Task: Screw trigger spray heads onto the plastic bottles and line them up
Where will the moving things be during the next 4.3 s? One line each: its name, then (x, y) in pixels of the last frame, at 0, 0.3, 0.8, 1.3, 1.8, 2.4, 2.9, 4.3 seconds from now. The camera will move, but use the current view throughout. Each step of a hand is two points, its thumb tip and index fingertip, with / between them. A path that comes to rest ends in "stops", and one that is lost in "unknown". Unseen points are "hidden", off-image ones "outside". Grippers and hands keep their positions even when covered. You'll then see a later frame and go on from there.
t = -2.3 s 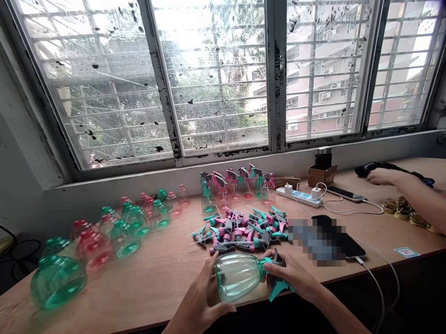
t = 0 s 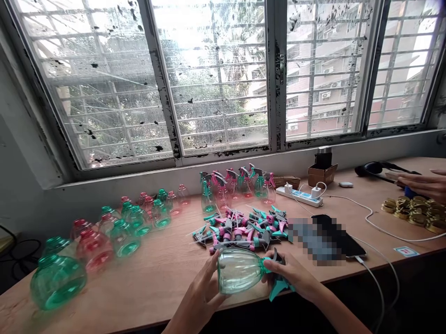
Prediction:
green bottle with teal spray head: (243, 271) (242, 273) (241, 272) (241, 275) (241, 273) (243, 279) (240, 280) (255, 190)
left hand: (226, 290)/(218, 251) (229, 294)/(218, 250) (229, 295)/(219, 250) (230, 298)/(216, 248) (231, 300)/(217, 248) (228, 299)/(227, 269) (226, 300)/(221, 273) (230, 294)/(232, 260)
right hand: (264, 261)/(266, 267) (263, 262)/(266, 266) (263, 269)/(265, 268) (262, 271)/(265, 270) (262, 268)/(266, 269) (262, 262)/(266, 269) (266, 262)/(267, 268) (248, 181)/(250, 177)

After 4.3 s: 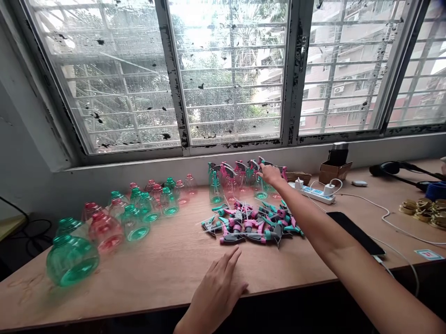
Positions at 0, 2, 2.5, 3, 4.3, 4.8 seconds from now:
green bottle with teal spray head: (266, 183) (275, 180) stops
pink plastic bottle: (106, 232) hidden (226, 260) (235, 256) (239, 252) (245, 255)
pink and grey trigger spray head: hidden hidden hidden hidden (270, 231) (284, 255)
right hand: (258, 174)/(260, 169) (279, 249)/(276, 231) (276, 252)/(267, 233) (283, 217)/(273, 209) (260, 238)/(252, 218) (274, 250)/(268, 244)

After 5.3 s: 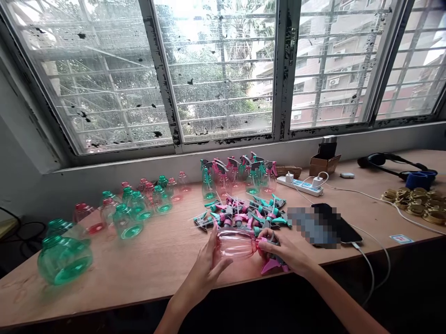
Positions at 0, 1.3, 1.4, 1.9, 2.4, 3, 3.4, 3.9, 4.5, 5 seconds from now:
left hand: (230, 257)/(218, 225) (230, 258)/(224, 231) (231, 262)/(220, 228) (232, 266)/(215, 225) stops

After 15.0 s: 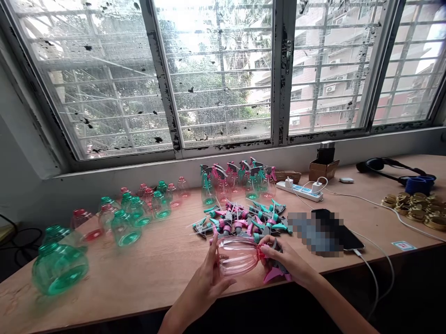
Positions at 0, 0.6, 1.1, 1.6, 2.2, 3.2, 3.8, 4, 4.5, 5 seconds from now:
left hand: (232, 278)/(215, 234) (232, 276)/(219, 234) (226, 270)/(219, 233) (230, 275)/(221, 237) stops

